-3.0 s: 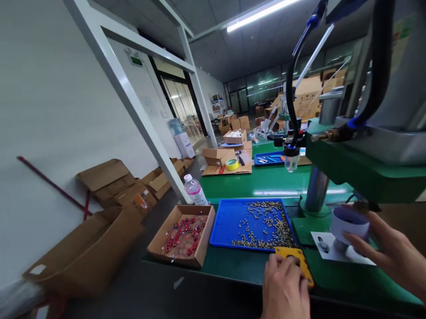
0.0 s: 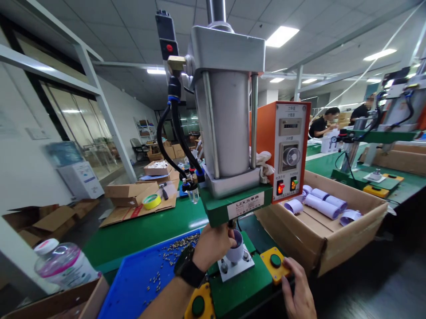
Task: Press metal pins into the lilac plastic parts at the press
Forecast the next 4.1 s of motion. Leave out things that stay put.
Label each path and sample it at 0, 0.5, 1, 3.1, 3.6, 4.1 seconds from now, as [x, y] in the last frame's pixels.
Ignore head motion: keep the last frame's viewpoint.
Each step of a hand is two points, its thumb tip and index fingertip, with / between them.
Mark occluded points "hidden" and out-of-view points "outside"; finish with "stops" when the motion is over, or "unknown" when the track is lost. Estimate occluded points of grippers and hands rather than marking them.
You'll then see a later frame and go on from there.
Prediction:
right hand: [285, 277]/[285, 261] [288, 287]/[277, 269] [285, 288]/[276, 271] [266, 260]/[264, 249] [311, 176]/[301, 179] [302, 184]/[307, 171]

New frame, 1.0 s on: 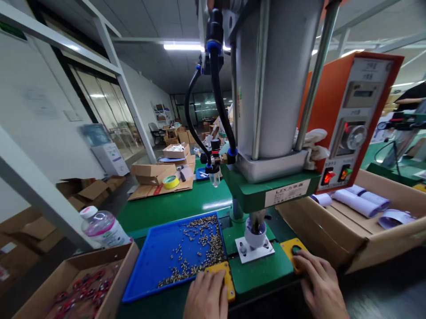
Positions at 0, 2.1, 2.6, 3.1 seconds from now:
right hand: [303, 273]/[294, 257] [287, 246]/[285, 236] [355, 163]/[337, 166] [342, 172]/[349, 157]

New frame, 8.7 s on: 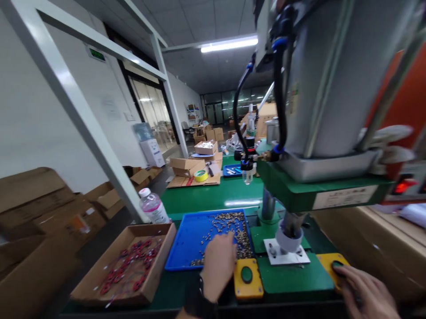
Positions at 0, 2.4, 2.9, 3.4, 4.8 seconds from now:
lilac plastic cylinder part: hidden hidden hidden outside [285, 223]

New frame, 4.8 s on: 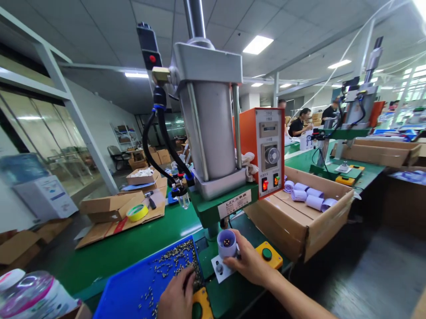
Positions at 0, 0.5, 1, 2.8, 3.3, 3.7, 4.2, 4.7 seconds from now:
right hand: [228, 263]/[225, 236] [268, 262]/[263, 257] [247, 254]/[246, 230] unknown

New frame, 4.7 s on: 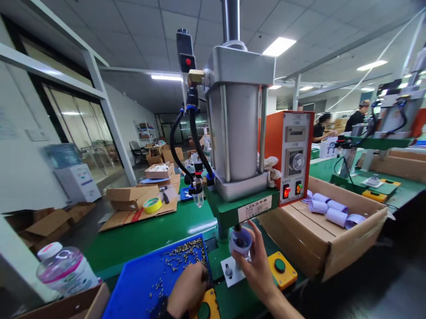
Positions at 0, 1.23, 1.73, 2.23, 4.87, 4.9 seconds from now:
lilac plastic cylinder part: hidden hidden [306, 186] hidden [238, 251] [238, 251]
left hand: [204, 285]/[206, 291] [210, 268]/[212, 274] unknown
right hand: [236, 253]/[248, 224] outside/[259, 308] [305, 204]/[297, 201] unknown

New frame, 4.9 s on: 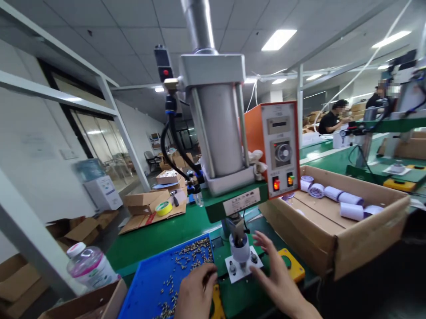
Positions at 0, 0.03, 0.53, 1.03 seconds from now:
left hand: [214, 270]/[220, 268] [214, 270]/[220, 268] [238, 236]/[237, 237] [233, 240]/[233, 240]
right hand: [256, 266]/[257, 238] [248, 267]/[252, 233] [242, 261]/[236, 230] [236, 266]/[235, 231]

